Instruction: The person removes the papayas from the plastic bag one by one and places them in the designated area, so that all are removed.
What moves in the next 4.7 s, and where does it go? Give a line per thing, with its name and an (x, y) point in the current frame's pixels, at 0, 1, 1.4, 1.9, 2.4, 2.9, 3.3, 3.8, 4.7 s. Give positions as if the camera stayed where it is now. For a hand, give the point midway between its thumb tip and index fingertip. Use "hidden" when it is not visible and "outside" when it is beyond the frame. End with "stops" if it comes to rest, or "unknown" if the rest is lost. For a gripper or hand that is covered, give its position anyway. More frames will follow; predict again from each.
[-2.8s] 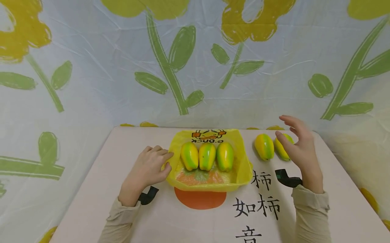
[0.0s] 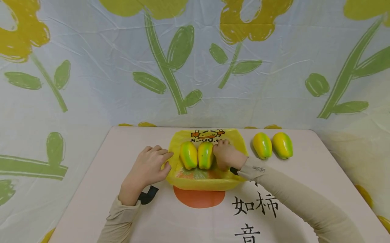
yellow-green papaya: hidden (223, 150) (230, 146) (253, 140) (278, 132) (296, 129) (303, 134) (301, 144) (298, 147)
right hand: (221, 157) (223, 149) (232, 147) (259, 141) (283, 134) (300, 130) (306, 135) (305, 146) (300, 148)

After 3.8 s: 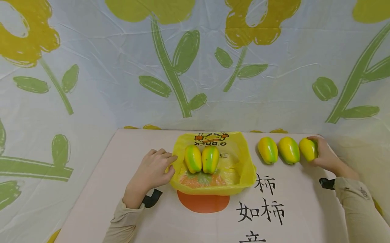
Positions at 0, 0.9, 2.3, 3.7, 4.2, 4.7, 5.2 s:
right hand: (312, 151) (306, 153) (308, 153) (298, 150) (293, 151) (291, 151) (290, 152)

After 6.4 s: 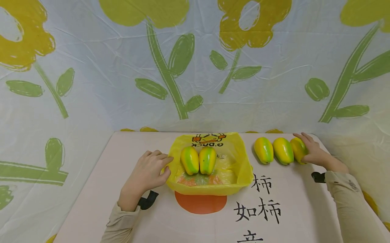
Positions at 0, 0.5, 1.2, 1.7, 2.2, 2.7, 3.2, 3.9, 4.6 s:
right hand: (301, 148) (301, 149) (298, 139) (285, 128) (262, 122) (236, 126) (210, 143) (203, 157) (203, 163)

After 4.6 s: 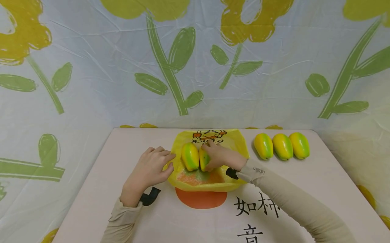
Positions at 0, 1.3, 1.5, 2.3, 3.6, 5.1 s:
yellow-green papaya: (205, 157) (205, 164) (205, 164) (215, 154) (276, 157) (278, 175)
right hand: (204, 159) (204, 165) (205, 164) (215, 155) (281, 161) (281, 179)

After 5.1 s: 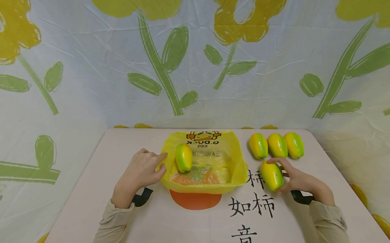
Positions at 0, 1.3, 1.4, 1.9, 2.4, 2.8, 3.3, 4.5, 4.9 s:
yellow-green papaya: (272, 175) (268, 173) (268, 173) (267, 174) (267, 174) (267, 175) (262, 173) stops
right hand: (275, 179) (269, 175) (270, 175) (269, 175) (269, 174) (270, 170) (272, 164) (270, 153) (261, 141)

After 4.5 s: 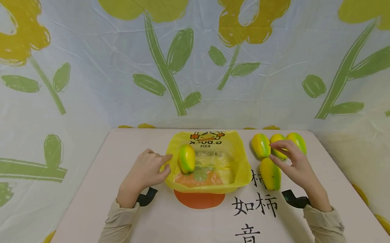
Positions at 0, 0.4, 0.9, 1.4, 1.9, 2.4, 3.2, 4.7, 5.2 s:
yellow-green papaya: (186, 159) (186, 159) (186, 159) (186, 159) (186, 159) (186, 159) (185, 164) (189, 161) (194, 155)
right hand: (273, 153) (265, 141) (239, 127) (212, 124) (189, 136) (183, 149) (182, 163) (188, 163) (192, 157)

